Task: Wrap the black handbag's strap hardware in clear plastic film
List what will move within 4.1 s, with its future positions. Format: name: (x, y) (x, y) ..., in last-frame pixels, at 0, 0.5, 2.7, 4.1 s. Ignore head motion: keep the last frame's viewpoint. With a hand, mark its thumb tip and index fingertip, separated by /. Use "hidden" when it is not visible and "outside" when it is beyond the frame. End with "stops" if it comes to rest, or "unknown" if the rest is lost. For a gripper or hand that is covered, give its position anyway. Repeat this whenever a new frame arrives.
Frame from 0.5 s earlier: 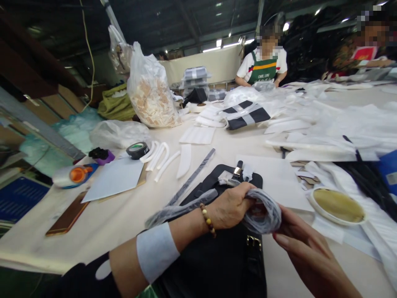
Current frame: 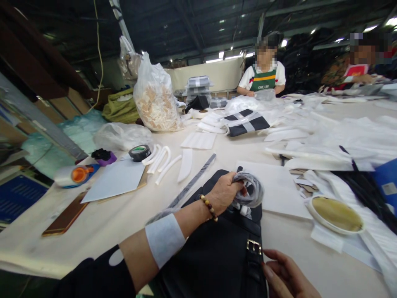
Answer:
black handbag: (218, 240) (221, 233) (221, 233) (217, 230)
coiled strap wrapped in clear film: (248, 190) (256, 197) (257, 204) (259, 206)
left hand: (244, 184)/(245, 187) (252, 189)/(253, 192) (231, 266)/(224, 221) (185, 214)/(175, 217)

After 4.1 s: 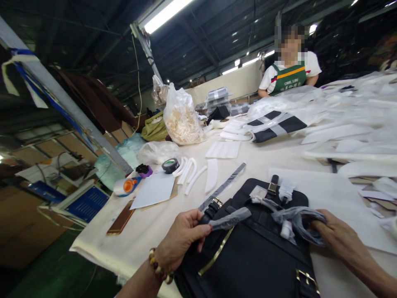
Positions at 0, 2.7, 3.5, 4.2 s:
black handbag: (251, 248) (249, 224) (252, 215) (251, 217)
coiled strap wrapped in clear film: (305, 225) (260, 271) (266, 249) (259, 249)
left hand: (215, 226)/(206, 229) (222, 235)/(206, 219) (255, 256)/(239, 227) (240, 234)/(248, 220)
right hand: (314, 219)/(309, 221) (272, 256)/(267, 245) (279, 246)/(273, 236) (261, 253)/(261, 228)

